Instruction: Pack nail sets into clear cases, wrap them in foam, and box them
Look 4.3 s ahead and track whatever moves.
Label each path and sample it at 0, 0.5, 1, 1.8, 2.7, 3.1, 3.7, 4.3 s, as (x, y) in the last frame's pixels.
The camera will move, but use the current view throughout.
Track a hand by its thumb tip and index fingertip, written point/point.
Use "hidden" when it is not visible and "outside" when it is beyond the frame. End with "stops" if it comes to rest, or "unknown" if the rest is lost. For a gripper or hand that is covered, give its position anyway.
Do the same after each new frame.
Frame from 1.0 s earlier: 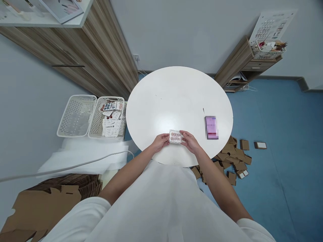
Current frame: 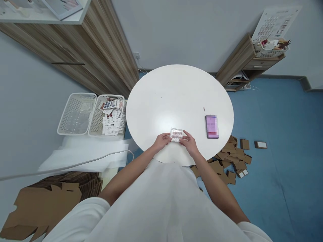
clear plastic case with nail set: (177, 135) (176, 136) (172, 134) (141, 121) (139, 116) stops
left hand: (172, 139)/(171, 135) (172, 140)/(170, 136) (168, 140)/(166, 132) (140, 126)/(139, 122) (137, 125)/(132, 118) (138, 154)/(136, 150) (126, 166)/(122, 162) (112, 160)/(110, 159)
right hand: (180, 140)/(184, 131) (180, 140)/(183, 133) (175, 139)/(178, 131) (143, 125)/(143, 121) (141, 124)/(146, 115) (155, 148)/(153, 142) (135, 159)/(132, 156) (119, 154)/(117, 150)

